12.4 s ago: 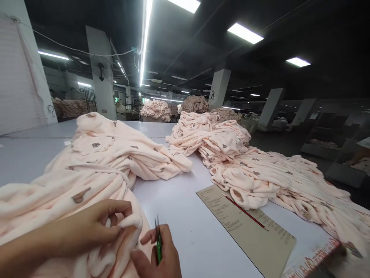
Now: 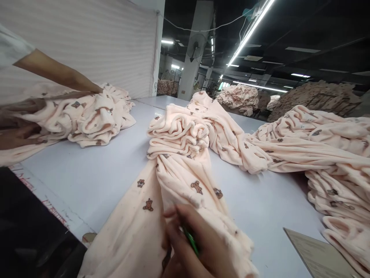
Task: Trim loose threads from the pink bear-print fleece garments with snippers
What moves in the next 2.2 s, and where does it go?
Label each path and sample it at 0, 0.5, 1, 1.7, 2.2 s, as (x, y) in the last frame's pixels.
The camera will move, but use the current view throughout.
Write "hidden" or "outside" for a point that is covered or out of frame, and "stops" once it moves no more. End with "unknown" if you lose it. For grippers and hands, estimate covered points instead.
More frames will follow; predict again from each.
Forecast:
green thread snippers: hidden (177, 221) (168, 259) (160, 260) (168, 247)
pink bear-print fleece pants: hidden (161, 200) (165, 200) (172, 199) (172, 199)

